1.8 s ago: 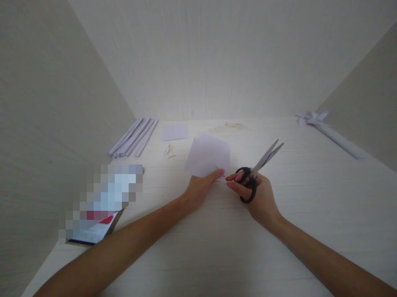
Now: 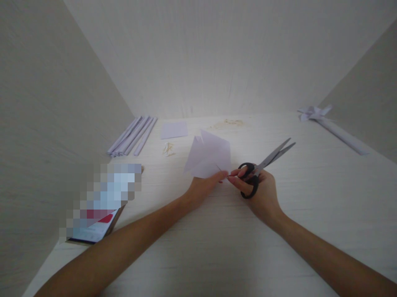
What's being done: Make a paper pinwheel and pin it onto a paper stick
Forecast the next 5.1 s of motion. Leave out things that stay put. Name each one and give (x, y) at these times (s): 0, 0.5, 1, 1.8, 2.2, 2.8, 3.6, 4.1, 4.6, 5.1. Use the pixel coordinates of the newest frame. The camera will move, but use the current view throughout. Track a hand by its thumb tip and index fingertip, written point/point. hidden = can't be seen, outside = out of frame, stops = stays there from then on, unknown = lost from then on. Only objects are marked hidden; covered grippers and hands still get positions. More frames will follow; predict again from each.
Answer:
lavender paper square with diagonal slits: (210, 154) (210, 154) (211, 155) (215, 162) (208, 153) (227, 159) (217, 157) stops
black-handled scissors: (258, 169) (259, 168) (260, 169) (256, 168) (253, 167) (279, 160) (254, 167) stops
left hand: (227, 171)/(224, 176) (227, 170)/(224, 173) (228, 170)/(224, 174) (227, 173)/(227, 182) (223, 169)/(226, 176) (225, 181)/(222, 186) (228, 169)/(226, 167) (224, 166)/(221, 169) (226, 169)/(223, 172) (227, 169)/(223, 169)
right hand: (229, 178)/(239, 177) (228, 177)/(239, 177) (229, 177)/(241, 178) (228, 179)/(239, 177) (228, 177)/(238, 179) (247, 162)/(257, 164) (228, 176)/(238, 176) (225, 184)/(237, 177) (227, 178)/(238, 175) (228, 177)/(238, 176)

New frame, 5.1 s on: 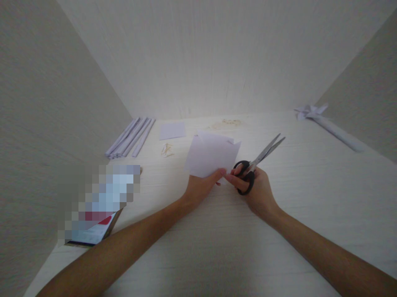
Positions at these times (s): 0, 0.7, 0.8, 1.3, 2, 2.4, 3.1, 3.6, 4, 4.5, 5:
lavender paper square with diagonal slits: (213, 155) (209, 157) (201, 154) (187, 149) (190, 149) (190, 149) (188, 150) stops
black-handled scissors: (252, 165) (252, 165) (249, 165) (229, 187) (230, 186) (230, 186) (229, 186) stops
left hand: (225, 168)/(221, 168) (221, 168)/(219, 175) (215, 163)/(215, 172) (202, 153)/(203, 155) stops
right hand: (226, 176)/(236, 175) (225, 175)/(235, 176) (226, 172)/(232, 179) (222, 195)/(245, 211) (222, 196)/(245, 211) (222, 196)/(244, 211) stops

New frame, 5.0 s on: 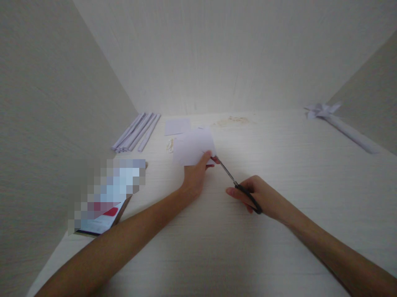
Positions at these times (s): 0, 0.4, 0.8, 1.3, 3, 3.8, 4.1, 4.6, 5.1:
lavender paper square with diagonal slits: (194, 147) (194, 147) (194, 146) (208, 148) (211, 165) (209, 148) (215, 149) (212, 149) (211, 149)
black-handled scissors: (235, 182) (236, 182) (239, 179) (256, 161) hidden (219, 118) stops
left hand: (210, 151)/(211, 153) (211, 151)/(211, 152) (210, 150)/(211, 152) (224, 159)/(224, 161) (223, 181)/(225, 189) (223, 161)/(219, 162) (226, 163)/(225, 167) (222, 162)/(219, 159) (222, 161)/(219, 158)
right hand: (225, 193)/(248, 208) (225, 193)/(248, 208) (226, 191)/(244, 203) (242, 165)/(241, 182) unknown

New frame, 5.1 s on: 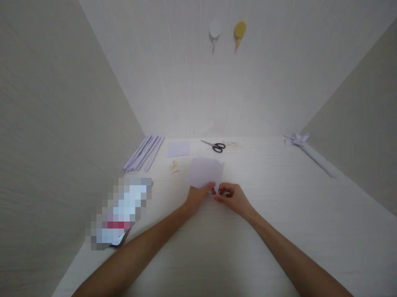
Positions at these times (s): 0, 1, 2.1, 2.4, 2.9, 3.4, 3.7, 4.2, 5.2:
left hand: (214, 182)/(212, 180) (209, 177)/(208, 174) (216, 182)/(215, 184) (213, 181)/(210, 173) (213, 180)/(211, 174) (214, 181)/(212, 174) (213, 181)/(211, 175) (208, 176)/(208, 177) (213, 180)/(210, 176)
right hand: (213, 195)/(216, 196) (215, 191)/(216, 195) (217, 186)/(216, 199) (212, 195)/(215, 198) (212, 196)/(216, 199) (214, 192)/(216, 198) (212, 194)/(215, 198) (218, 186)/(220, 193) (213, 192)/(215, 197)

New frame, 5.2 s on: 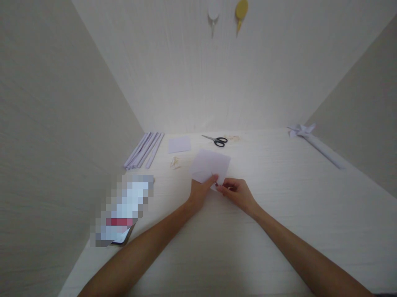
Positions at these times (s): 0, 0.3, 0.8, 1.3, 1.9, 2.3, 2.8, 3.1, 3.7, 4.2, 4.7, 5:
lavender paper square with diagonal slits: (210, 167) (210, 167) (210, 167) (212, 167) (213, 165) (217, 165) (220, 168) (214, 171) (210, 167) (210, 166) (216, 170) (214, 170)
left hand: (217, 175)/(214, 171) (216, 174)/(213, 169) (217, 174)/(214, 170) (218, 175)/(215, 171) (213, 171)/(211, 171) (207, 168)/(211, 169) (222, 182)/(220, 174) (220, 177)/(219, 174) stops
right hand: (217, 187)/(219, 192) (217, 187)/(219, 191) (217, 188)/(220, 192) (218, 186)/(221, 192) (220, 182)/(223, 188) (226, 178)/(228, 184) (237, 171)/(239, 176) (228, 175)/(229, 183) (218, 188)/(221, 190) stops

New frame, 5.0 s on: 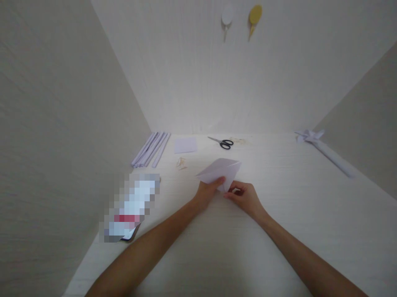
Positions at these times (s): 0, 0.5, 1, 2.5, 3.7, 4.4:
lavender paper square with diagonal slits: (220, 172) (226, 192) (223, 220) (211, 166) (219, 171) (221, 173)
small wooden pin: hidden hidden (179, 164) (234, 171) (227, 175) (227, 174)
left hand: (224, 178)/(221, 171) (223, 201)/(231, 197) (215, 229)/(232, 224) (217, 173)/(213, 168) (217, 172)/(217, 173) (220, 174)/(219, 174)
right hand: (223, 192)/(227, 194) (213, 172)/(215, 174) (180, 170)/(181, 170) (234, 176)/(233, 170) (227, 176)/(229, 180) (228, 175)/(230, 180)

